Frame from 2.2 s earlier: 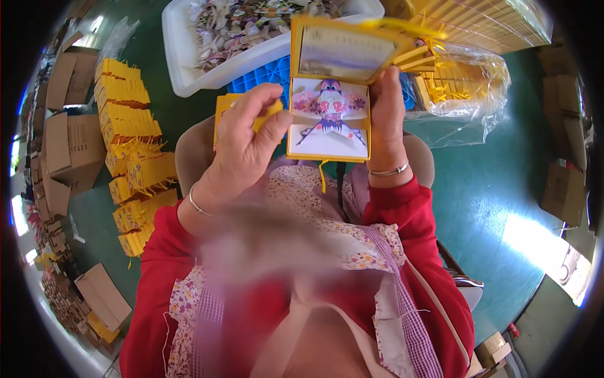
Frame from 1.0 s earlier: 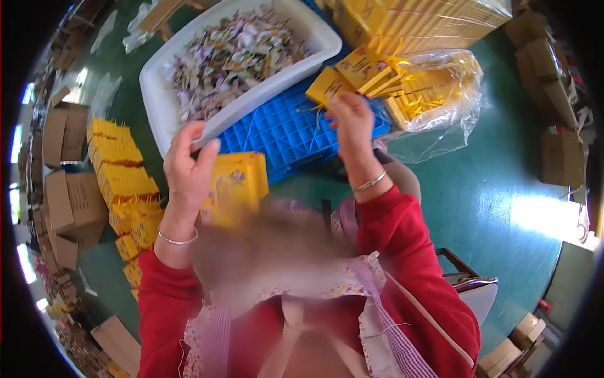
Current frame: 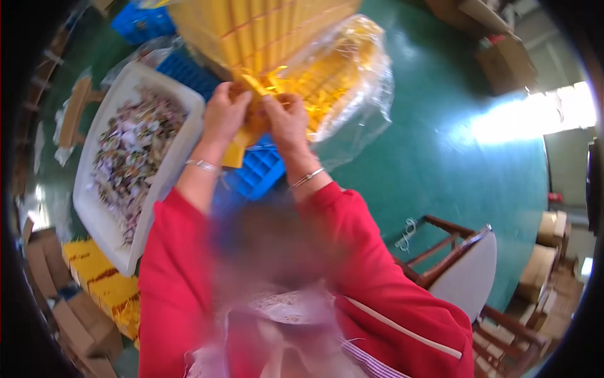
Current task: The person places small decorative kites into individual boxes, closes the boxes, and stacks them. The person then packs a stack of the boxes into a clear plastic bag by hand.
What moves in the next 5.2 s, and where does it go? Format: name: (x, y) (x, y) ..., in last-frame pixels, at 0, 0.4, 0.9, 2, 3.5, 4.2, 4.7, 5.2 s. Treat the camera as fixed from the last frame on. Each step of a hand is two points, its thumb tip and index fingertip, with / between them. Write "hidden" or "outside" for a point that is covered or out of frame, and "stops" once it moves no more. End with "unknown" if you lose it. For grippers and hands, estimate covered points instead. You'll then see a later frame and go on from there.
yellow gift box with ribbon: (256, 106) (270, 199) (203, 314) (213, 155) (200, 196) (203, 202) (145, 301) (165, 311)
stack of yellow gift boxes: (171, 283) (171, 283) (171, 283) (171, 283) (171, 283) (171, 283) (171, 283) (175, 295)
small green and black swallow kite: hidden hidden hidden (129, 158) (202, 214) (213, 210) hidden hidden
left hand: (248, 90)/(237, 86) (282, 213)/(252, 157) (196, 347)/(157, 289) (135, 163)/(128, 167) (185, 208)/(175, 199) (163, 250)/(158, 224) (126, 296)/(120, 267) (153, 308)/(145, 299)
right hand: (265, 100)/(277, 97) (313, 162)/(258, 148) (261, 299)/(219, 228) (222, 121)/(213, 123) (211, 145)/(202, 151) (221, 137)/(199, 147) (189, 229)/(170, 209) (198, 294)/(200, 284)

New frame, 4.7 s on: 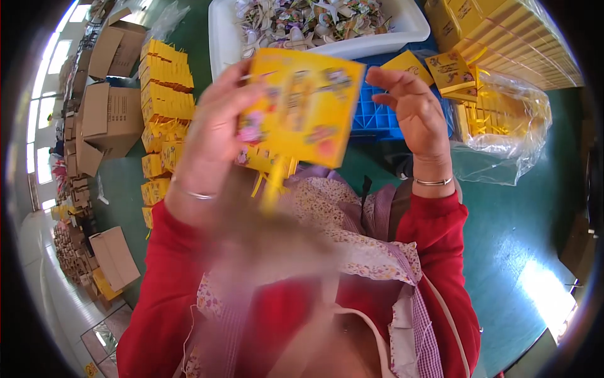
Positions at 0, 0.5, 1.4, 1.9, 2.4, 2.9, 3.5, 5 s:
yellow gift box with ribbon: (300, 107) (258, 142) (265, 136) (275, 133) stops
yellow gift box with ribbon: (408, 68) (408, 68) (408, 68) (408, 68) (413, 79) (431, 60) (406, 80) (433, 70)
stack of yellow gift boxes: (264, 159) (273, 141) (275, 129) (315, 107) stops
left hand: (259, 86)/(269, 61) (235, 131)/(231, 118) (245, 117)/(249, 110) (374, 73)/(371, 51) (411, 73)/(401, 61) (439, 120)/(470, 115) (384, 83)/(397, 50) outside
right hand: (413, 102)/(388, 71) (302, 158)/(307, 152) (296, 142)/(296, 139) (424, 86)/(425, 88) (421, 85)/(423, 92) (478, 84)/(429, 53) (446, 102)/(402, 66) (462, 70)/(448, 64)

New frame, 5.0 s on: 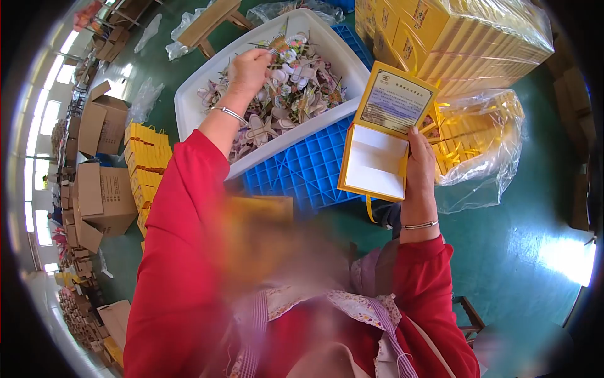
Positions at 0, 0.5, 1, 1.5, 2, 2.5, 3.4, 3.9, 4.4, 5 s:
yellow gift box with ribbon: (385, 134) (374, 139) (372, 136) (371, 136) (360, 150) (363, 145) (354, 148) (340, 177) (211, 274) (227, 248)
stack of yellow gift boxes: (257, 219) (257, 219) (257, 219) (257, 219) (257, 219) (257, 219) (257, 219) (257, 219) (252, 233) (248, 246)
small green and black swallow kite: (280, 49) (272, 69) (279, 75) (271, 87) (327, 191) (363, 176) (359, 175) (339, 188) hidden hidden
left hand: (270, 55)/(271, 56) (256, 66)/(259, 59) (261, 75)/(260, 70) (273, 90)/(271, 85) (342, 163)/(352, 165) (336, 183)/(347, 169) (336, 192)/(345, 181) (265, 194)/(274, 170) (179, 256)/(185, 230) (201, 227)/(194, 207)
right hand: (412, 128)/(398, 124) (404, 127)/(390, 126) (400, 126)/(387, 125) (399, 124)/(387, 124) (385, 130)/(373, 133) (395, 125)/(379, 128) (387, 127)/(372, 131) (389, 144)/(360, 129) (270, 240)/(260, 227) (356, 156)/(358, 151)

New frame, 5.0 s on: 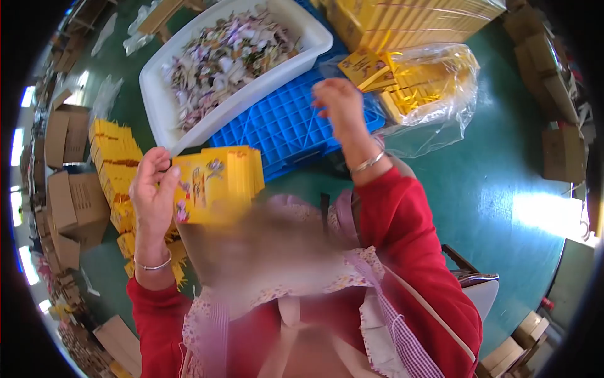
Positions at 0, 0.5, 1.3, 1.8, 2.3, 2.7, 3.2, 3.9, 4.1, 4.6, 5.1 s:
yellow gift box with ribbon: (202, 188) (231, 183) (217, 207) (217, 196) (212, 186) (212, 169) stops
yellow gift box with ribbon: (362, 68) (356, 68) (347, 70) (337, 88) stops
stack of yellow gift boxes: (223, 182) (246, 168) (227, 190) (229, 186) (227, 191) (227, 178) (230, 171) (220, 177) stops
left hand: (174, 169)/(167, 151) (223, 136)/(213, 113) (221, 225)/(188, 187) (218, 198)/(197, 161) (211, 187)/(195, 151) (212, 169)/(196, 134) (211, 170)/(188, 135) stops
right hand: (316, 87)/(318, 86) (372, 65)/(380, 67) (356, 71)/(371, 73) (299, 123)/(312, 119) (244, 219)/(235, 206) (236, 213)/(231, 200) (274, 171)/(275, 173) (264, 170)/(260, 158) (259, 159)/(260, 159) (257, 157)/(263, 148) (259, 163)/(251, 144)

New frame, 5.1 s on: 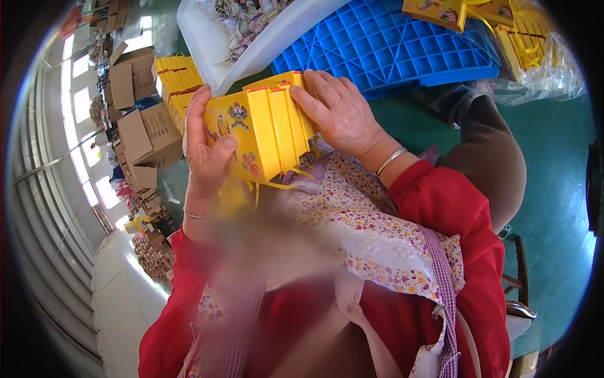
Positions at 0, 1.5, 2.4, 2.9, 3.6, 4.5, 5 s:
yellow gift box with ribbon: (434, 11) outside (213, 193) outside (424, 4) (309, 63) (282, 130)
stack of yellow gift boxes: (262, 128) (289, 124) stops
small purple swallow kite: hidden hidden hidden hidden outside (245, 186) (225, 261)
left hand: (231, 137)/(209, 89) (194, 163)/(137, 110) (97, 162)/(93, 140) outside (261, 5)/(259, 6) (209, 174)/(180, 196) (192, 236)/(178, 241)
right hand: (315, 110)/(297, 87) outside (512, 221)/(384, 111) outside outside outside (245, 61)/(242, 68)

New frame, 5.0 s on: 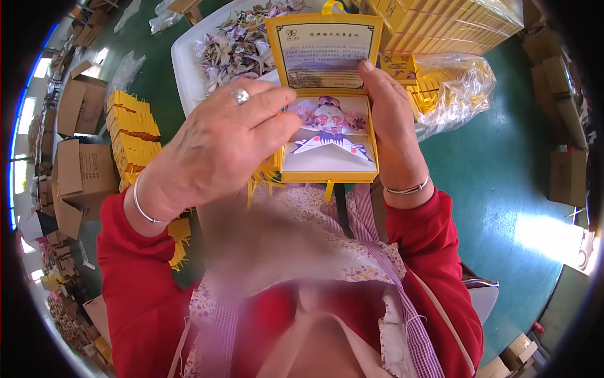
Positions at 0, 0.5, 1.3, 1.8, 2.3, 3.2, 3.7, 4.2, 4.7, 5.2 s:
yellow gift box with ribbon: (327, 102) (317, 105) (297, 202) (239, 130) (231, 136) (223, 125) stops
yellow gift box with ribbon: (398, 68) (398, 68) (398, 68) (398, 68) (398, 68) (403, 51) (403, 28) (413, 113) (364, 120) (367, 143)
stack of yellow gift boxes: (267, 172) (267, 172) (267, 172) (250, 142) (257, 128) stops
small purple swallow kite: (328, 125) (305, 147) hidden hidden hidden hidden hidden hidden hidden hidden
left hand: (273, 138)/(285, 120) (277, 211)/(285, 189) (230, 227)/(244, 191) (197, 145)/(198, 130) (186, 145)/(186, 131) (170, 134)/(167, 117) (228, 137)/(212, 98) (384, 213)/(391, 125) (289, 139)/(287, 72) (287, 39)/(306, 11)
right hand: (364, 61)/(341, 66) (361, 65)/(333, 67) (307, 185)/(301, 168) (280, 142)/(278, 123) (360, 77)/(361, 82) (416, 65)/(410, 66) (422, 50)/(418, 50) (498, 161)/(435, 75) (413, 178)/(386, 71) (401, 119)/(385, 100)

